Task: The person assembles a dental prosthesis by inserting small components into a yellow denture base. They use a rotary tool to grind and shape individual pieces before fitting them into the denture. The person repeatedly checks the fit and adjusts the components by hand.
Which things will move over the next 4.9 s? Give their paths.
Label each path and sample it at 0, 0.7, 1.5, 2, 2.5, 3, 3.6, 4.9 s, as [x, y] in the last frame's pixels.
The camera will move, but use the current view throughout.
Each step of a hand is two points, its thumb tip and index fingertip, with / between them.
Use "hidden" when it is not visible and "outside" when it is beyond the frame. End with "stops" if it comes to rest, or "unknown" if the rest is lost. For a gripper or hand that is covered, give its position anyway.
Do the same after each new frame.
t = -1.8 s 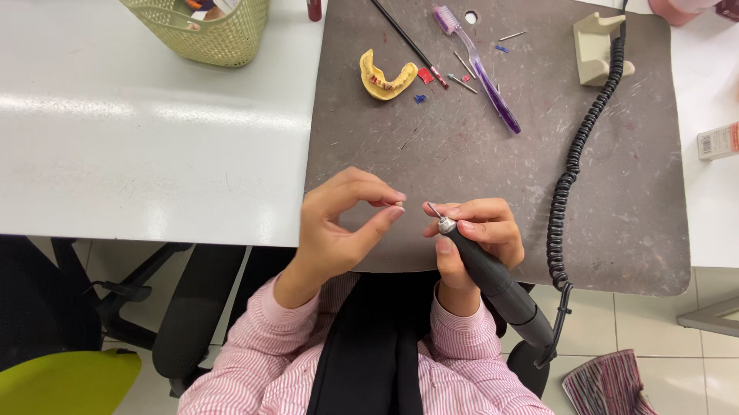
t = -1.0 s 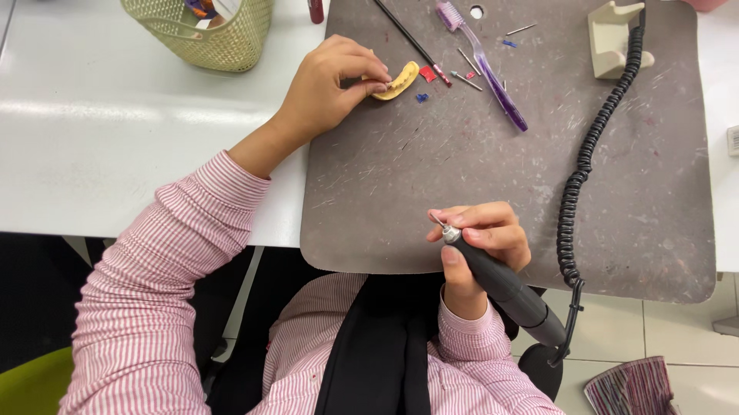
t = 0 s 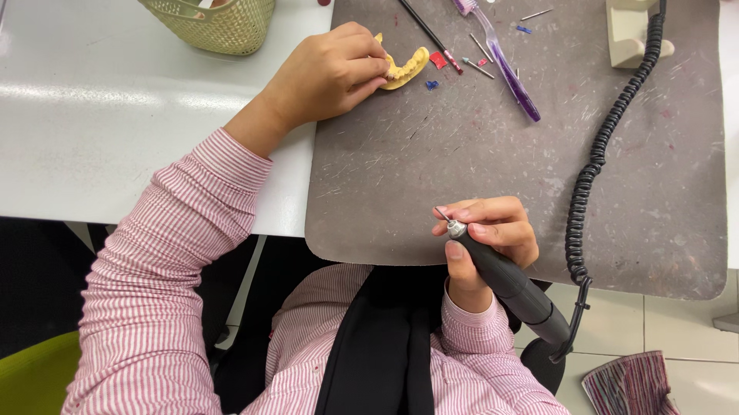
small white artificial tooth: hidden hidden [388, 74] [394, 96] [399, 118] [404, 139] [406, 138] hidden
left hand: [382, 81]/[380, 72] [382, 75]/[381, 67] [384, 81]/[382, 72] [379, 79]/[380, 73] [401, 119]/[391, 105] [396, 133]/[395, 125] [398, 142]/[401, 139] [398, 151]/[398, 141]

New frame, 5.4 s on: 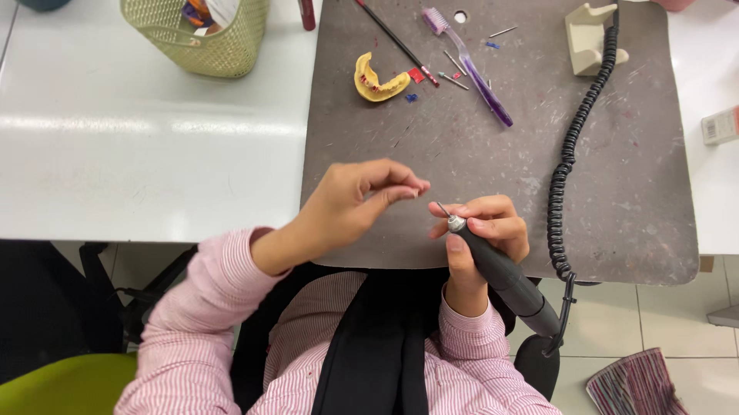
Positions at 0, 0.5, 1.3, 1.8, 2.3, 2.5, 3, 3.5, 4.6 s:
black rotary tool handpiece: [506, 279] [484, 295] [468, 298] [464, 297] [467, 290] [468, 290] [468, 292] [469, 293] [476, 285]
small white artificial tooth: [416, 193] [417, 222] [412, 236] [402, 232] [402, 228] [402, 228] [403, 229] [403, 232] [406, 225]
left hand: [406, 193]/[413, 182] [408, 221]/[412, 211] [411, 239]/[407, 231] [398, 235]/[395, 227] [399, 232]/[396, 225] [399, 231]/[396, 224] stops
right hand: [453, 233]/[475, 223] [432, 254]/[457, 244] [421, 262]/[451, 254] [412, 258]/[435, 246] [414, 254]/[437, 242] [414, 254]/[437, 242] [418, 254]/[437, 245] [417, 257]/[438, 244] [432, 253]/[452, 240]

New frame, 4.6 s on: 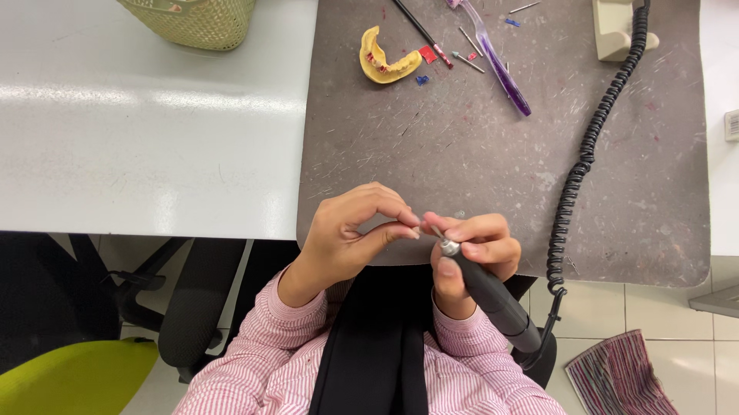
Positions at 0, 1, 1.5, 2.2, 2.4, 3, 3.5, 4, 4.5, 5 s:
black rotary tool handpiece: [491, 296] [476, 302] [474, 305] [479, 301] [480, 301] stops
small white artificial tooth: [417, 229] [411, 233] [409, 239] [400, 243] [399, 243] [399, 241] stops
left hand: [412, 235]/[406, 222] [411, 238]/[405, 224] [407, 242]/[404, 231] [402, 248]/[395, 234] [400, 249]/[392, 234] [398, 246]/[389, 232] stops
right hand: [444, 259]/[466, 246] [423, 257]/[453, 248] [417, 263]/[444, 254] [414, 266]/[435, 256] [416, 265]/[436, 254] stops

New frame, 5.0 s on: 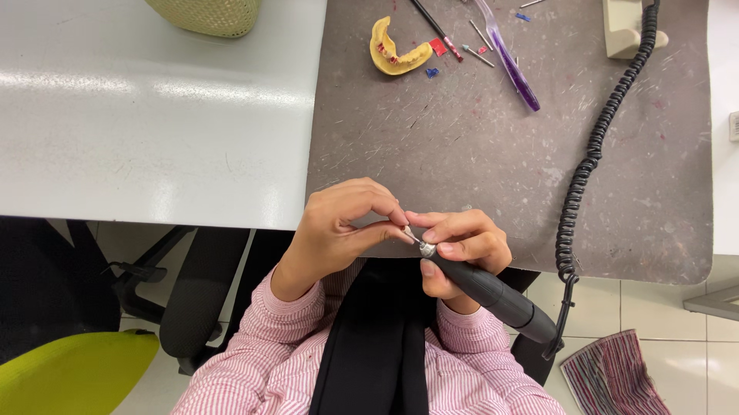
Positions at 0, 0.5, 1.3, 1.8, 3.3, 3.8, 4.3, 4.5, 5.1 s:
small white artificial tooth: [406, 229] [411, 225] [415, 213] [415, 221] [412, 228] stops
left hand: [407, 236]/[396, 221] [413, 237]/[404, 217] [413, 213]/[422, 196] [411, 220]/[417, 208] [413, 235]/[409, 225] [413, 233]/[407, 224] [411, 234]/[406, 224] [410, 233]/[404, 221] [410, 231]/[402, 218]
right hand: [425, 254]/[445, 243] [441, 257]/[462, 241] [443, 254]/[465, 240] [437, 257]/[458, 243] [421, 252]/[447, 243] [423, 250]/[447, 241] [424, 250]/[446, 238] [425, 249]/[446, 237] [425, 243]/[444, 232]

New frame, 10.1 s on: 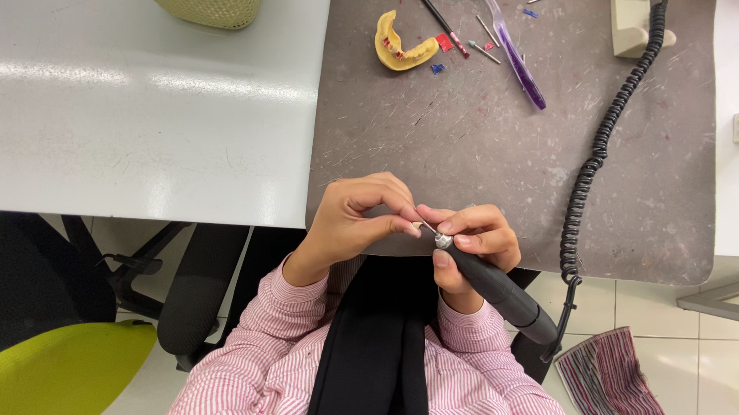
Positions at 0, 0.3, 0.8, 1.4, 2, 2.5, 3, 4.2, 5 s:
black rotary tool handpiece: [498, 288] [488, 294] [478, 297] [489, 288] [730, 173] [702, 2] outside stops
small white artificial tooth: [416, 225] [415, 225] [416, 228] [416, 231] [418, 207] hidden hidden [376, 165] [370, 161]
left hand: [415, 231]/[410, 223] [414, 230]/[409, 223] [416, 233]/[411, 226] [416, 234]/[410, 223] [411, 213]/[412, 204] [413, 218]/[415, 211] [411, 218]/[412, 208] [371, 167]/[386, 155] [368, 169]/[344, 118]
right hand: [435, 244]/[460, 235] [427, 248]/[454, 239] [422, 250]/[454, 244] [429, 254]/[454, 245] [590, 184]/[604, 166] [654, 50]/[693, 49] outside [408, 154]/[408, 137] [386, 169]/[373, 147]

